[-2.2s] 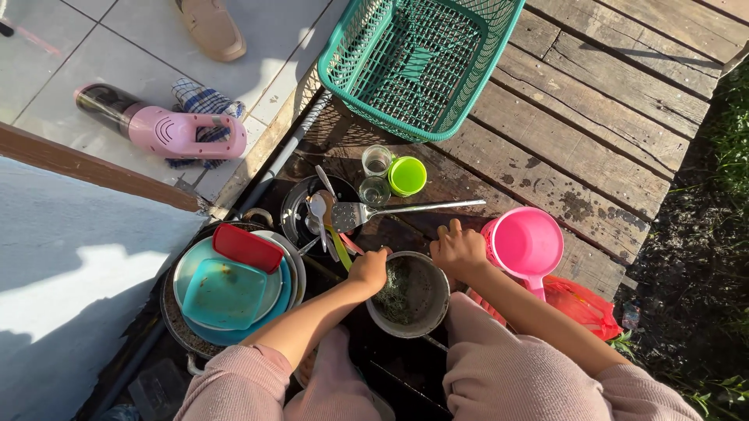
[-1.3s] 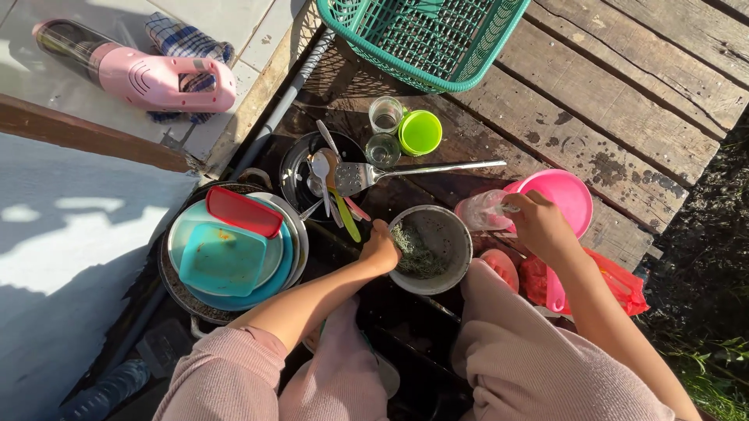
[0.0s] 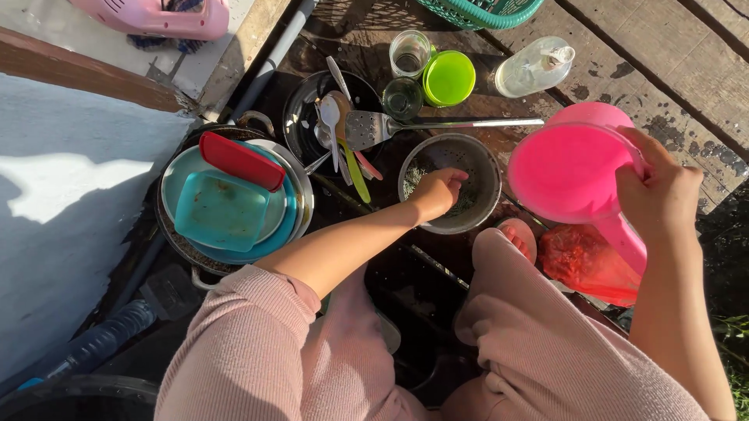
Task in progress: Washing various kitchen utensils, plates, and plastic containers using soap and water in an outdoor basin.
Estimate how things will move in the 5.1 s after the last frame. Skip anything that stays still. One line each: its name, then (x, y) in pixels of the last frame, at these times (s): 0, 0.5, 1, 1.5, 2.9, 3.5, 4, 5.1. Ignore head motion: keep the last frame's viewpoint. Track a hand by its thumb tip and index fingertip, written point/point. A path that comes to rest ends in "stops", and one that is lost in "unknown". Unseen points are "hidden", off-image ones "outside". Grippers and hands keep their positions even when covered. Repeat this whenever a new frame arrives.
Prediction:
pink plastic water dipper: (575, 164) (509, 128) (512, 96) (413, 103) (396, 110) (500, 122) (655, 126) (642, 140)
small gray metal bowl: (449, 184) (449, 184) (449, 184) (449, 184) (449, 184) (449, 184) (449, 184) (450, 200)
green mesh scrubber: (424, 187) (424, 187) (424, 187) (424, 187) (453, 182) (441, 191) (441, 191) (433, 195)
left hand: (455, 185)/(464, 178) (458, 187)/(458, 185) (502, 186)/(493, 138) (414, 173)/(383, 138) (387, 162)/(393, 153) (493, 213)/(490, 179) (429, 233)/(432, 224) (396, 188)/(410, 171)
right hand: (627, 171)/(624, 141) (552, 155)/(536, 135) (537, 135)/(569, 95) (460, 152)/(447, 150) (434, 200)/(427, 171) (539, 138)/(529, 128) (661, 163)/(654, 160) (434, 205)/(420, 196)

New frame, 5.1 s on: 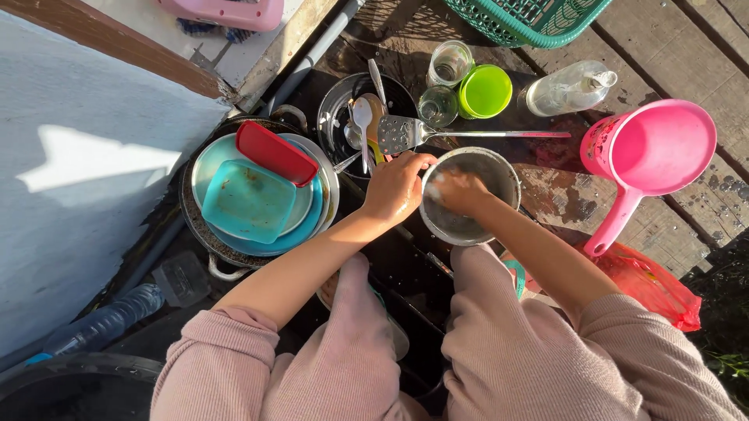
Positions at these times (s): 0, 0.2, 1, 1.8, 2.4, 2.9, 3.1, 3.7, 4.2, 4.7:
small gray metal bowl: (470, 195) (473, 199) (475, 232) stops
green mesh scrubber: (451, 191) (461, 193) (464, 202) (457, 215) (511, 203) (492, 244) (486, 257) (472, 287) (519, 347) (535, 311)
floral printed drinking glass: (449, 66) (449, 66) (449, 66) (447, 58) (449, 258) (465, 266) (457, 266) (460, 262) (469, 202) (480, 234)
left hand: (417, 179)/(433, 162) (418, 177)/(433, 161) (461, 97)/(441, 45) (483, 77)/outside (477, 249)/(438, 203) (483, 252)/(453, 211) (468, 246)/(442, 209) (421, 241)/(467, 231) (458, 202)/(467, 181) (475, 205)/(462, 197)
right hand: (446, 202)/(433, 192) (448, 214)/(431, 193) (448, 220)/(434, 191) (446, 217)/(433, 189) (498, 187)/(504, 156) (436, 256)/(450, 238) (431, 274)/(446, 256) (462, 242)/(477, 228) (482, 259)/(505, 239) (501, 239)/(513, 219)

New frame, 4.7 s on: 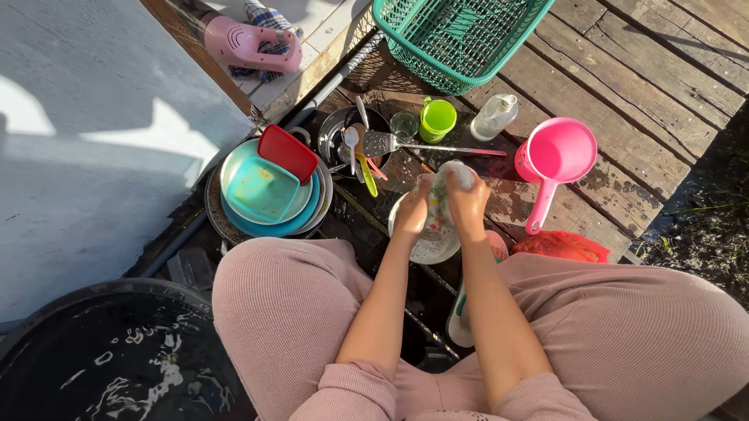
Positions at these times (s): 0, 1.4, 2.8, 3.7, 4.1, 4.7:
green mesh scrubber: (452, 181) (431, 213) (441, 204) (466, 197) (469, 209) (474, 212)
floral printed drinking glass: (434, 208) (422, 193) (421, 216) (441, 199) (447, 208) (447, 216)
left hand: (425, 176)/(419, 185) (410, 172)/(421, 184) (423, 176)/(425, 184) (433, 177)/(440, 184) (454, 206)/(440, 186) (459, 206)/(460, 204)
right hand: (440, 178)/(448, 169) (432, 199)/(439, 189) (439, 189)/(440, 184) (457, 165)/(456, 172) (465, 170)/(469, 182) (471, 165)/(470, 171)

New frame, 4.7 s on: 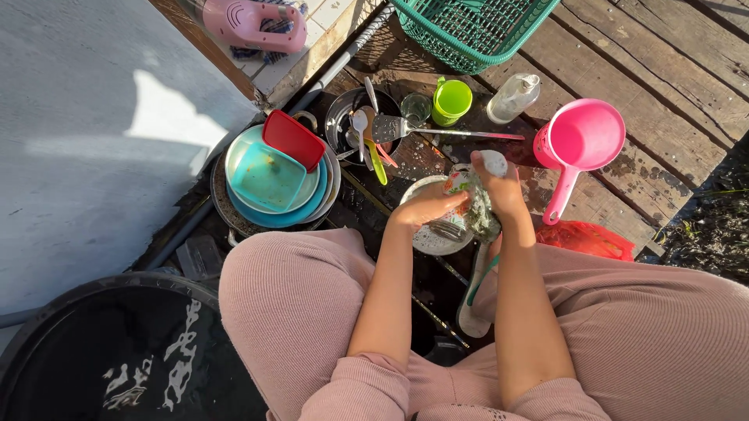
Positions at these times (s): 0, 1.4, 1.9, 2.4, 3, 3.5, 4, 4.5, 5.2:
green mesh scrubber: (483, 201) (480, 177) (483, 195) (457, 184) (455, 168) (429, 181) (450, 182) (445, 193) (429, 191)
floral printed drinking glass: (455, 205) (455, 182) (448, 167) (414, 168) (410, 161) (400, 154) (423, 157) (424, 170) (405, 167)
left hand: (468, 194)/(469, 192) (459, 205)/(448, 157) (427, 147)/(421, 147) (387, 147)/(398, 145) (382, 140)/(386, 136) (386, 129)/(358, 142) (425, 133)/(400, 125) (425, 145)/(403, 139) (411, 148)/(413, 158)
right hand: (483, 151)/(481, 158) (497, 152)/(487, 156) (485, 172)/(476, 166) (442, 177)/(463, 159) (440, 177)/(464, 153) (427, 200)/(423, 187) (432, 188)/(436, 178) (430, 192)/(433, 191) (419, 198)/(416, 193)

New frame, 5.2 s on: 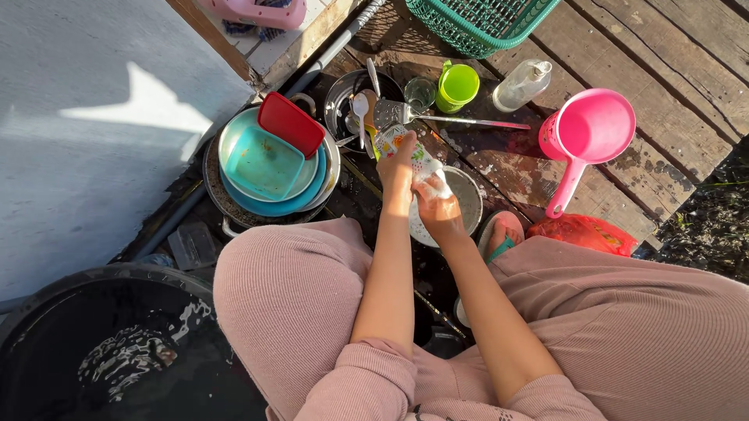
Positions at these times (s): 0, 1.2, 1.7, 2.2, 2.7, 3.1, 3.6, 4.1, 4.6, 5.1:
green mesh scrubber: (433, 181) (483, 145) (491, 149) (481, 176) (459, 178) (526, 175) (560, 164) (459, 119) (469, 113) (489, 112)
floral printed drinking glass: (408, 156) (462, 191) (462, 206) (456, 223) (430, 190) (502, 169) (504, 175) stops
lime green plastic cup: (460, 83) (460, 83) (460, 83) (460, 83) (460, 83) (460, 83) (460, 83) (465, 86) (462, 93) (478, 73)
left hand: (415, 136)/(417, 146) (447, 159)/(460, 162) (475, 184)/(479, 190) (481, 203)/(469, 198) (415, 161)/(432, 168) (461, 180)/(445, 170) (449, 191)/(444, 167) (433, 186)/(427, 169) (436, 179)/(431, 169) (437, 176)/(432, 166)
right hand: (422, 188)/(419, 182) (469, 143)/(479, 145) (498, 136)/(495, 128) (475, 163)/(478, 167) (443, 201)/(451, 169) (513, 177)/(528, 180) (530, 153)/(553, 161) (446, 137)/(461, 130) (456, 125)/(461, 110) (471, 100)/(498, 88)

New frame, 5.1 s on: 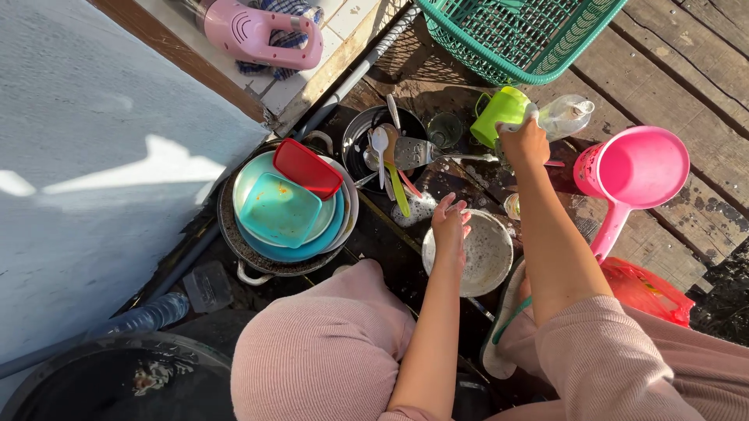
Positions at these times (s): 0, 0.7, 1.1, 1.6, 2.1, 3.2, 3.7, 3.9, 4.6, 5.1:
green mesh scrubber: (515, 138) (504, 138) (503, 140) (469, 242) (446, 260) (475, 193) (496, 191) (484, 211) (488, 206) (492, 197)
lime green plastic cup: (506, 110) (488, 110) (499, 113) (436, 221) (462, 239) (442, 237) (474, 251) (451, 250) (460, 249) (450, 242)
lime green plastic mug with handle: (489, 127) (475, 126) (470, 137) (469, 173) stops
left hand: (458, 208)/(453, 195) (452, 200)/(446, 187) (457, 203)/(454, 189) (424, 188)/(425, 177) (455, 201)/(444, 190) (432, 195)/(445, 189) (467, 212)/(465, 196) (446, 199)/(460, 195) (449, 192)/(470, 199) (442, 197)/(474, 197)
right hand: (496, 125)/(526, 112) (505, 109)/(516, 105) (494, 139)/(507, 127) (479, 221)/(474, 217) (437, 268)/(448, 251) (436, 206)/(477, 168) (477, 187)/(486, 179) (469, 205)/(484, 185) (451, 215)/(483, 187) (480, 191)/(495, 172)

